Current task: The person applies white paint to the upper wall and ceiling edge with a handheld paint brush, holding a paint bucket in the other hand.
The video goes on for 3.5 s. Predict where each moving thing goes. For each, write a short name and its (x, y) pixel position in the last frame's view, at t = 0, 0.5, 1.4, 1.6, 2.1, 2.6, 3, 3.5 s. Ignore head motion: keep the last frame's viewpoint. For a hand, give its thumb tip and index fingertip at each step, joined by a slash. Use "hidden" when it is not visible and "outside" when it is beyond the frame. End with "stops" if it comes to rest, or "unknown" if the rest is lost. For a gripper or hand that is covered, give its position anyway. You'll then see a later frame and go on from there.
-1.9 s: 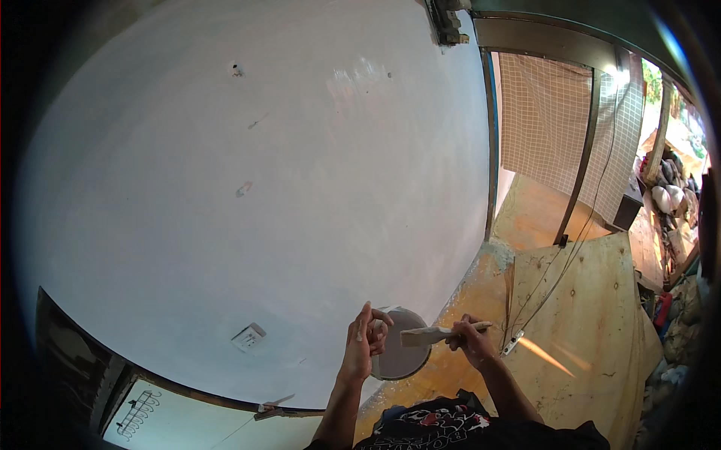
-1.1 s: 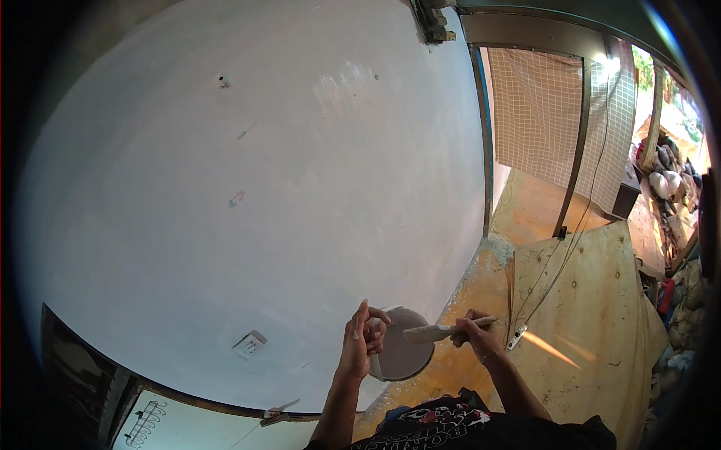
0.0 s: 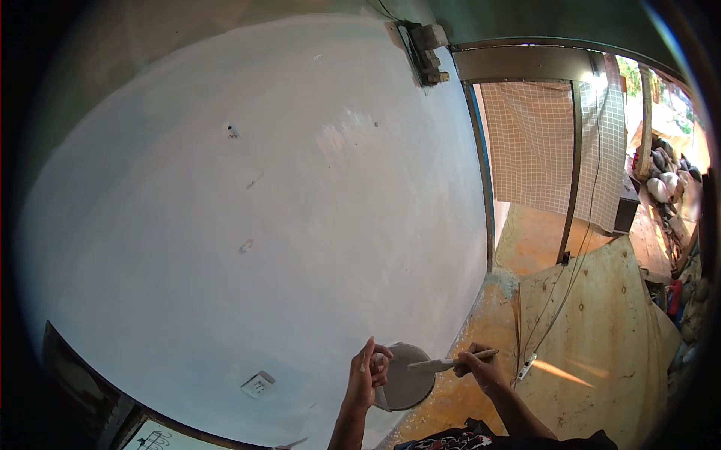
white paint bucket with yellow label: (403, 378) (401, 380) (357, 394) (337, 406) (303, 426) (312, 420) (322, 418) (323, 423)
wide paint brush: (443, 365) (436, 369) (413, 329) (376, 250) (187, 81) (314, 41) (93, 180) (306, 72)
left hand: (368, 339)/(387, 357) (368, 342)/(386, 359) (310, 370)/(331, 379) (297, 382)/(317, 391) (260, 405)/(279, 412) (263, 408)/(280, 413) (269, 402)/(289, 408) (270, 408)/(288, 414)
right hand: (465, 351)/(469, 359) (456, 357)/(461, 364) (436, 325)/(436, 321) (399, 242)/(397, 237) (194, 68)/(204, 65) (314, 35)/(319, 33) (103, 188)/(100, 178) (305, 62)/(309, 64)

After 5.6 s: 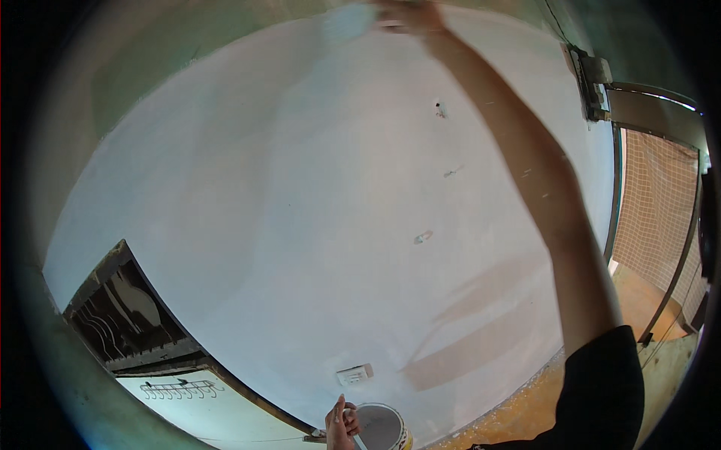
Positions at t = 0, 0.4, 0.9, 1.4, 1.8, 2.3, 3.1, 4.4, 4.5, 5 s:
white paint bucket with yellow label: (381, 429) (377, 426) (391, 426) (384, 438) (371, 444) outside outside outside outside outside
wide paint brush: (364, 18) (415, 18) (292, 43) (476, 49) (438, 70) (360, 123) (112, 214) (335, 33) (363, 23) (354, 54)
left hand: (340, 403)/(352, 411) (341, 407)/(351, 410) (343, 405)/(354, 412) (344, 413)/(357, 423) (332, 425)/(347, 432) (311, 431)/(325, 439) (301, 437)/outside (292, 439)/(304, 448) stops
right hand: (385, 1)/outside (414, 6)/outside (294, 28)/(301, 27) (476, 40)/(485, 36) (117, 218)/(121, 202) (363, 114)/(365, 111) (115, 216)/(111, 204) (334, 20)/(343, 23) (350, 12)/(361, 13) (65, 216)/(57, 212)

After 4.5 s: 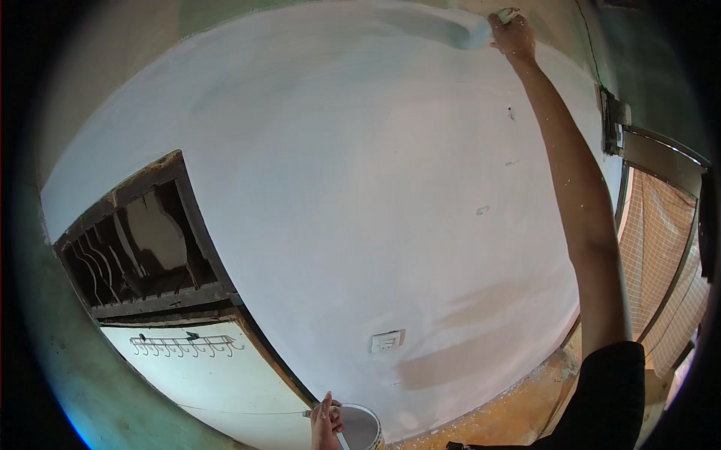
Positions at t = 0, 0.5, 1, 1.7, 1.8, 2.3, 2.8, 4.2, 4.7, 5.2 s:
white paint bucket with yellow label: (356, 429) (350, 422) (342, 441) (396, 405) (406, 404) (444, 410) (463, 415) outside outside outside
wide paint brush: (487, 28) (476, 49) (463, 71) (489, 385) (477, 391) (476, 411) (518, 408) outside outside outside
left hand: (326, 397)/(336, 408) (324, 395)/(333, 407) (312, 410)/(319, 419) (384, 391)/(385, 403) (393, 392)/(394, 403) (435, 393)/(434, 402) (446, 397)/(445, 405) outside outside outside
right hand: (481, 16)/(486, 19) (133, 94)/(121, 89) (481, 85)/(480, 72) (506, 384)/(504, 382) (498, 390)/(494, 389) (498, 415)/(491, 415) (534, 418)/(527, 413) outside outside outside

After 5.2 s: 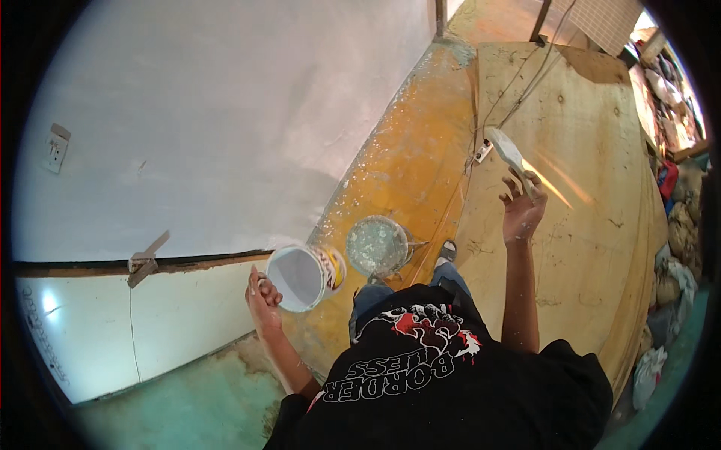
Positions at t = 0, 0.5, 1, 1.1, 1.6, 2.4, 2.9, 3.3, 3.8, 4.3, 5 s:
white paint bucket with yellow label: (305, 276) (351, 215) (313, 142) (306, 122) (308, 88) (313, 83) (362, 41) (387, 29) (342, 69) (324, 99) (404, 46)
wide paint brush: (509, 155) (514, 133) (500, 89) (490, 73) (499, 82) (450, 24) (469, 19) (471, 18) (442, 21) (454, 30) (496, 24)
left hand: (252, 269)/(262, 281) (272, 199)/(287, 212) (273, 121)/(286, 132) (278, 108)/(289, 119) (292, 68)/(297, 78) (296, 74)/(303, 80) (314, 37)/(325, 41) (332, 23)/(344, 27) (304, 62)/(314, 66) (304, 92)/(308, 102) (357, 35)/(365, 43)
right hand: (538, 185)/(528, 170) (544, 159)/(531, 147) (527, 114)/(518, 104) (519, 100)/(510, 90) (518, 110)/(515, 100) (476, 29)/(468, 28) (492, 24)/(484, 26) (494, 24)/(486, 26) (467, 23)/(461, 27) (477, 34)/(473, 35) (518, 30)/(513, 32)

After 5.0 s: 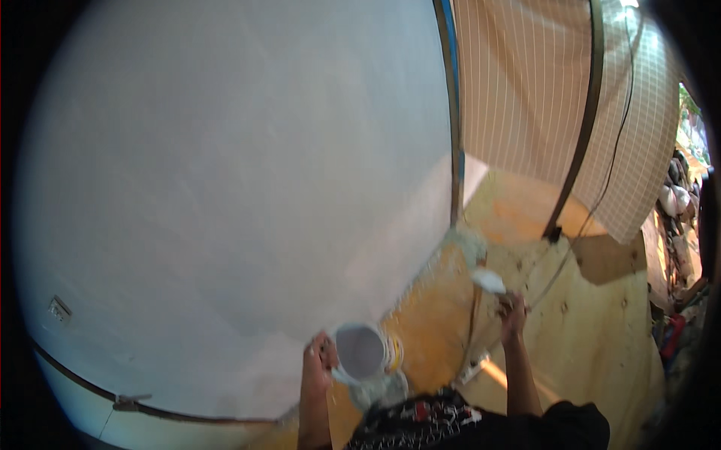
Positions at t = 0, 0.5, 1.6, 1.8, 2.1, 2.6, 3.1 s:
white paint bucket with yellow label: (366, 352) (366, 340) (371, 321) (372, 320) (373, 318) (340, 321) (301, 329)
wide paint brush: (493, 285) (488, 272) (489, 265) (493, 266) (493, 270) (478, 287) (468, 320)
left hand: (319, 333)/(325, 345) (337, 319)/(343, 331) (316, 298)/(326, 308) unknown
right hand: (517, 293)/(511, 292) (512, 279)/(506, 276) (514, 268)/(506, 266) (517, 269)/(509, 268) (516, 273)/(509, 272) (502, 291)/(496, 289) (490, 335)/(485, 329)

